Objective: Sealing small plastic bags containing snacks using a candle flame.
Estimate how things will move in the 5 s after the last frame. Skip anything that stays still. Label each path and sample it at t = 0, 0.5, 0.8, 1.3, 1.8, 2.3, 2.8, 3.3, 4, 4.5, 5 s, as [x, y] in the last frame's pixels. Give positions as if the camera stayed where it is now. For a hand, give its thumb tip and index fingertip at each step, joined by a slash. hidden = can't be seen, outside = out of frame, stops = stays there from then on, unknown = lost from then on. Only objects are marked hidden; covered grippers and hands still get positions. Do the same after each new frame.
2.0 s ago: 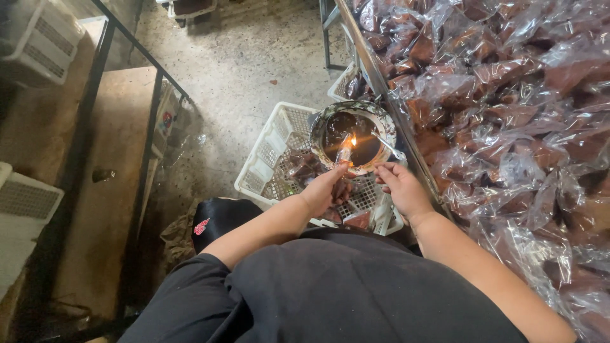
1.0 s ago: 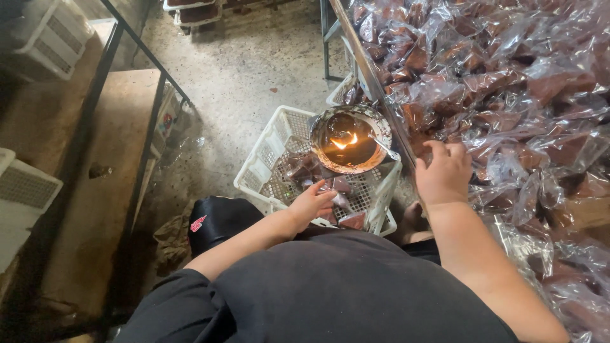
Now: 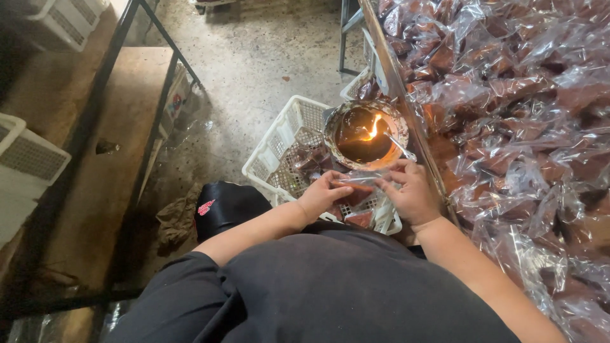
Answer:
small clear bag of brown snack: [359, 185] [362, 192] [362, 197] [366, 196] [364, 156] [363, 182] [343, 183] hidden hidden hidden hidden
small clear bag of brown snack: hidden hidden hidden hidden hidden hidden hidden [422, 159] [362, 190] [365, 194] [358, 197]
left hand: [349, 188]/[346, 177] [351, 184]/[349, 186] [351, 187]/[349, 189] [372, 216]/[368, 190] [368, 173]/[370, 172] [360, 192]/[358, 171] [344, 192]/[328, 180] [350, 196]/[345, 178] [353, 195]/[358, 186] [351, 198]/[352, 184] [350, 190]/[354, 174]
right hand: [376, 182]/[382, 180] [387, 172]/[400, 147] [376, 182]/[375, 171] [385, 176]/[386, 184] [413, 157]/[410, 159] [381, 177]/[382, 181] [446, 173]/[446, 163] [443, 156]/[443, 153] [366, 195]/[370, 186] [366, 197]/[369, 194] [370, 189]/[370, 187]

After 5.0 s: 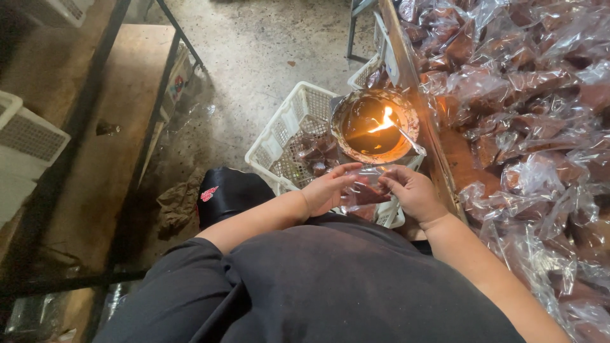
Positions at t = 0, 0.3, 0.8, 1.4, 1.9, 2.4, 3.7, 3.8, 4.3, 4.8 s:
small clear bag of brown snack: [365, 188] [361, 183] [365, 187] [370, 189] [363, 151] [364, 174] [356, 181] [354, 178] hidden hidden
small clear bag of brown snack: hidden hidden hidden hidden hidden hidden [470, 145] [447, 149] [372, 173] [364, 180]
left hand: [357, 181]/[362, 164] [360, 189]/[361, 171] [361, 181]/[359, 181] [370, 205]/[368, 178] [368, 162]/[370, 170] [366, 186]/[364, 163] [352, 186]/[354, 177] [357, 185]/[361, 177] [360, 189]/[357, 173] [351, 171]/[351, 167]
right hand: [378, 181]/[378, 178] [373, 182]/[370, 181] [385, 174]/[397, 144] [387, 173]/[387, 180] [402, 160]/[401, 155] [386, 172]/[384, 173] [460, 158]/[486, 137] [446, 165]/[469, 136] [381, 183]/[400, 146] [387, 176]/[387, 177]

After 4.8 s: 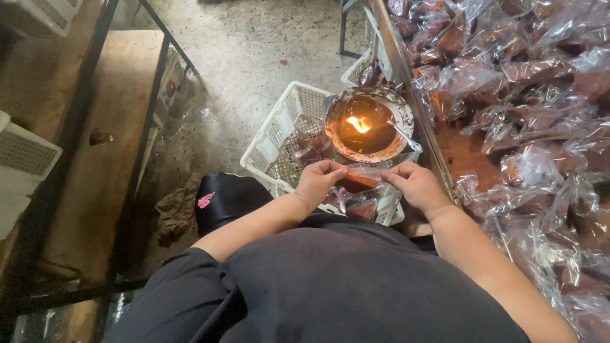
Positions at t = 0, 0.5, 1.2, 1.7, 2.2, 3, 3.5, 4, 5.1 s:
small clear bag of brown snack: [361, 179] [362, 180] [356, 150] [360, 175] [342, 183] stops
left hand: [347, 172]/[347, 167] [367, 193]/[358, 193] [358, 156]/[369, 166] [362, 185]/[358, 165] [312, 175]/[299, 165] [296, 177]/[300, 177] [306, 183]/[307, 186] [308, 184]/[311, 187] [319, 190]/[323, 196]
right hand: [384, 176]/[384, 176] [391, 162]/[391, 157] [410, 151]/[405, 148] [376, 177]/[377, 183] [387, 164]/[391, 170] [477, 174]/[497, 162] [455, 205]/[488, 199] [447, 215]/[485, 207] [444, 210]/[477, 199]

